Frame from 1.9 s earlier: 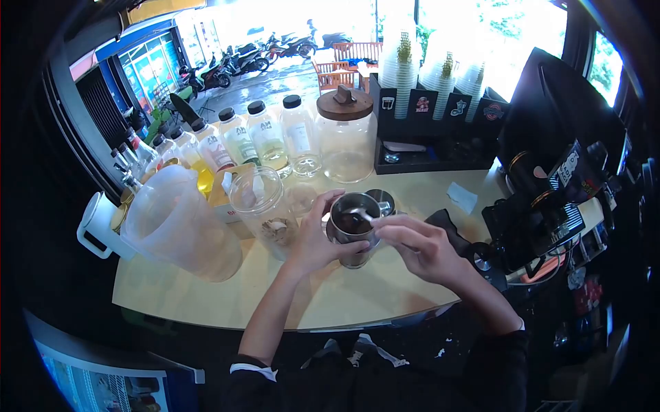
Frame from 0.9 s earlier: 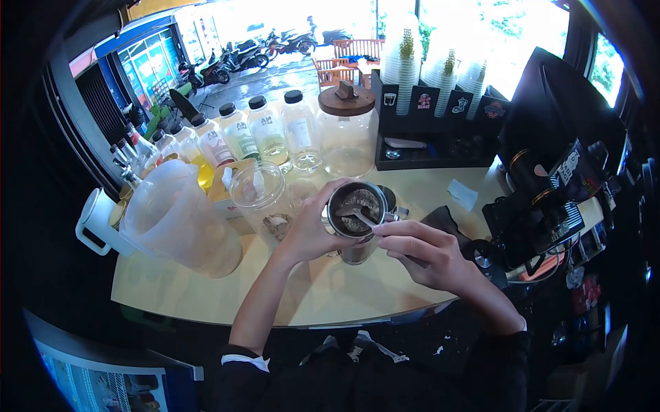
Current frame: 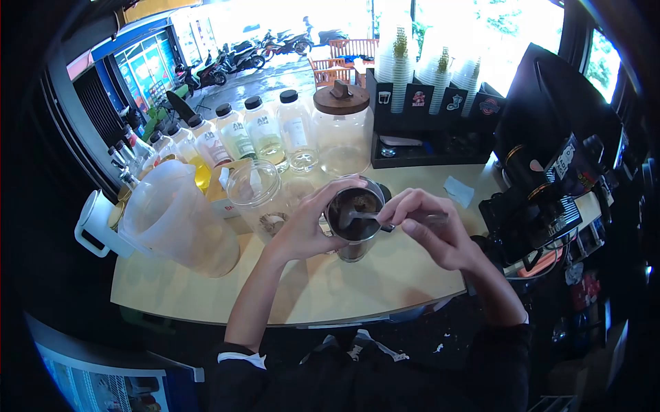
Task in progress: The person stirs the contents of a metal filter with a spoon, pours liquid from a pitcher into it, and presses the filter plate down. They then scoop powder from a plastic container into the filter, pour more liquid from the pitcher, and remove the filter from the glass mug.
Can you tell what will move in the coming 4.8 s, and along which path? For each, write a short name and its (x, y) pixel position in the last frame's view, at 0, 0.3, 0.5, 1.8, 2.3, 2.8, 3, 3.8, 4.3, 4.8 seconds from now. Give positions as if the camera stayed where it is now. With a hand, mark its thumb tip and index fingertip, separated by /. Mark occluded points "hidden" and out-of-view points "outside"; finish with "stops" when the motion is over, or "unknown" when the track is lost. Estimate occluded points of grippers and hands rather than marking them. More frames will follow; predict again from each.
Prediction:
metal spoon: (379, 216) (395, 209) (392, 207) (382, 194) (381, 196) (386, 180) (380, 184) (389, 192) (366, 198) (369, 207)
left hand: (353, 240)/(364, 180) (355, 241)/(366, 184) (355, 240)/(366, 186) (352, 242)/(363, 183) (352, 240)/(363, 182) (350, 241)/(361, 181) (349, 240)/(361, 182) (354, 238)/(352, 177) (359, 231)/(338, 174) (356, 230)/(340, 173)
right hand: (401, 221)/(396, 220) (408, 200)/(397, 201) (408, 186)/(393, 194) (385, 174)/(377, 186) (384, 180)/(376, 189) (387, 161)/(379, 178) (380, 165)/(375, 180) (396, 174)/(383, 181) (380, 226)/(379, 206) (390, 244)/(383, 228)

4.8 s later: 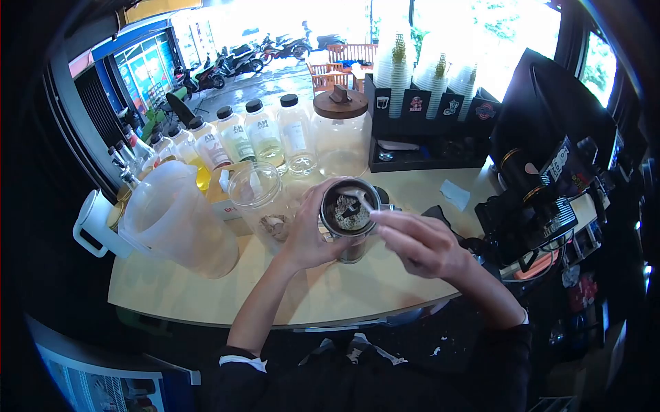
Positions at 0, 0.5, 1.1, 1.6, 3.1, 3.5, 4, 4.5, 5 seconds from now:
metal spoon: (368, 207) (362, 222) (372, 208) (371, 210) (304, 182) (314, 179) (316, 184) (317, 185) (309, 180)
small steel pitcher: (384, 198) (384, 198) (384, 198) (384, 198) (401, 194) (406, 172) (385, 178) stops
left hand: (355, 230)/(340, 176) (358, 237)/(340, 176) (359, 239)/(345, 178) (363, 238)/(346, 185) (313, 177)/(309, 169) (319, 174)/(317, 165) (321, 179)/(321, 171) (323, 180)/(322, 174) (314, 174)/(313, 165)
right hand: (389, 243)/(382, 227) (389, 259)/(376, 244) (395, 251)/(385, 237) (391, 234)/(382, 222) (426, 180)/(427, 189) (426, 149)/(435, 157) (395, 155)/(409, 159) stops

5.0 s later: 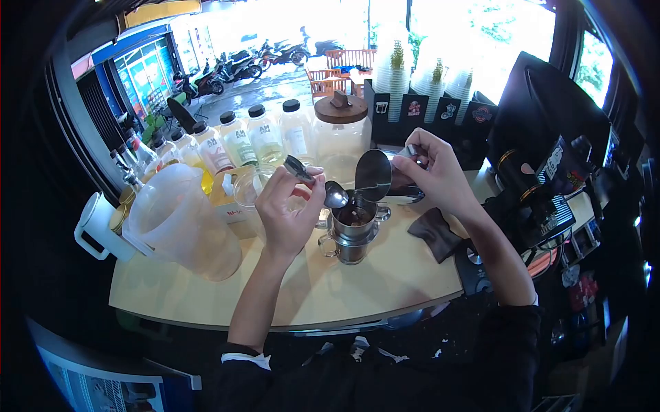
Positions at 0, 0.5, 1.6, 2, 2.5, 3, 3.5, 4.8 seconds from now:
metal spoon: (313, 181) (313, 184) (312, 192) (314, 195) (320, 195) (319, 193) (318, 193) (318, 187)
small steel pitcher: (387, 177) (379, 175) (377, 180) (373, 180) (385, 177) (396, 178) (381, 179) (395, 171)
left hand: (319, 175)/(317, 167) (316, 177)/(316, 168) (314, 186)/(314, 174) (314, 188)/(314, 178) (319, 189)/(320, 179) (320, 188)/(320, 178) (318, 187)/(319, 178) (320, 181)/(320, 169)
right hand: (396, 155)/(411, 157) (386, 155)/(400, 155) (387, 160)/(402, 159) (381, 161)/(396, 159) (393, 159)/(407, 158) (406, 158)/(421, 159) (390, 160)/(406, 158) (406, 152)/(419, 153)

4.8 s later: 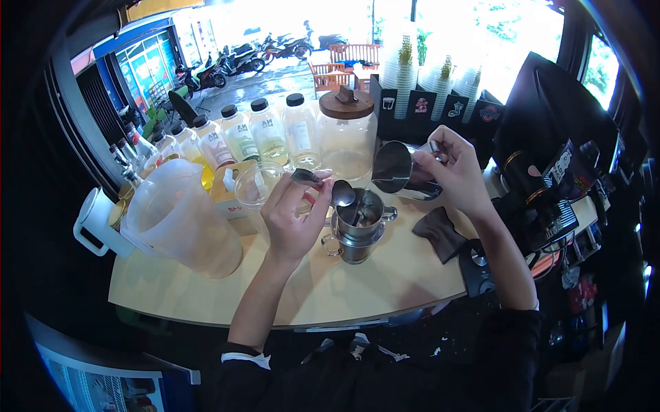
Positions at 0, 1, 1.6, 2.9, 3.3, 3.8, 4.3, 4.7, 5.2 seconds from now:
metal coffee filter: (359, 218) (359, 218) (359, 218) (356, 214) (357, 208) (357, 207) (355, 202) (357, 201) (362, 202)
metal spoon: (324, 186) (336, 187) (405, 190) (391, 208) (397, 212) (389, 215) (383, 228) (390, 230) (390, 238)
small steel pitcher: (405, 172) (398, 207) (403, 199) stops
left hand: (327, 180)/(327, 167) (338, 186)/(331, 180) (389, 200)/(391, 187) (373, 236)/(351, 190) (368, 230)/(350, 179) (360, 234)/(353, 179) (359, 227)/(353, 176) (360, 226)/(358, 176) (356, 226)/(364, 177)
right hand: (416, 152)/(429, 153) (416, 197)/(422, 202) (393, 192)/(383, 163) (384, 212)/(383, 202) (386, 214)/(385, 204) (387, 223)/(381, 211) (392, 244)/(385, 232) (395, 253)/(385, 235) (397, 253)/(387, 240)

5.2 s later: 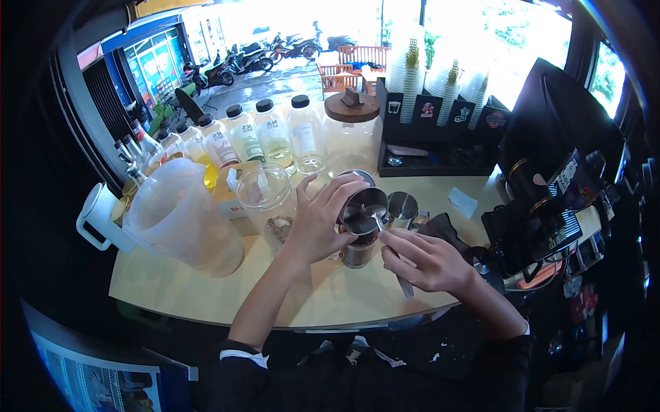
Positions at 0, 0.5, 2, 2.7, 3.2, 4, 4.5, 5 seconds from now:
metal coffee filter: (363, 207) (365, 208) (359, 205) (355, 202) (352, 205) (359, 217) (359, 226) (359, 226)
metal spoon: (390, 245) (387, 252) (395, 218) (397, 250) (384, 258) (387, 265) stops
left hand: (357, 231)/(366, 182) (360, 233)/(367, 183) (360, 230)/(357, 178) (366, 223)/(344, 174) (367, 225)/(337, 179) (373, 238)/(344, 192) (363, 245)/(331, 195) (298, 249)/(257, 204)
right hand: (397, 260)/(387, 247) (395, 270)/(385, 257) (421, 246)/(416, 236) (403, 263)/(401, 257) (389, 274)/(386, 264) (386, 277)/(386, 266) (392, 271)/(393, 264) (289, 184)/(286, 177)

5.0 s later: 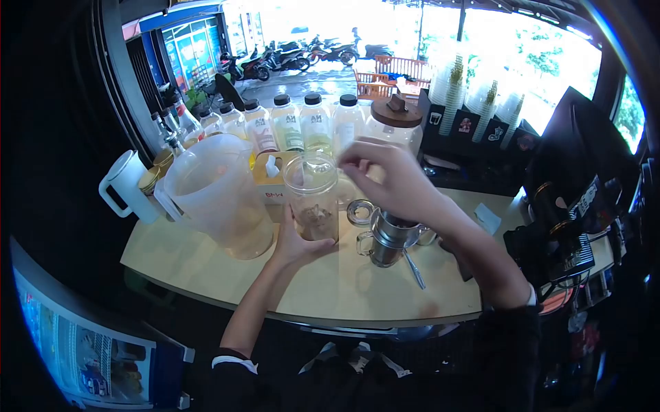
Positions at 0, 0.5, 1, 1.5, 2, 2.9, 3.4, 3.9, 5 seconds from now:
clear plastic powder container: (312, 200) (319, 199) (327, 202) (327, 203) (328, 204) (324, 205) (325, 206) (313, 203) (308, 203)
white plastic spoon: hidden hidden (317, 221) (309, 225) (309, 220) (325, 196) (342, 180) (374, 184) (427, 205)
right hand: (347, 168)/(344, 162) (314, 203)/(318, 201) (322, 202)/(325, 194) (321, 206)/(326, 205) (330, 196)/(333, 201) (348, 186)/(342, 191) (377, 176)/(369, 179) (414, 185)/(403, 188) (461, 219)/(449, 209)

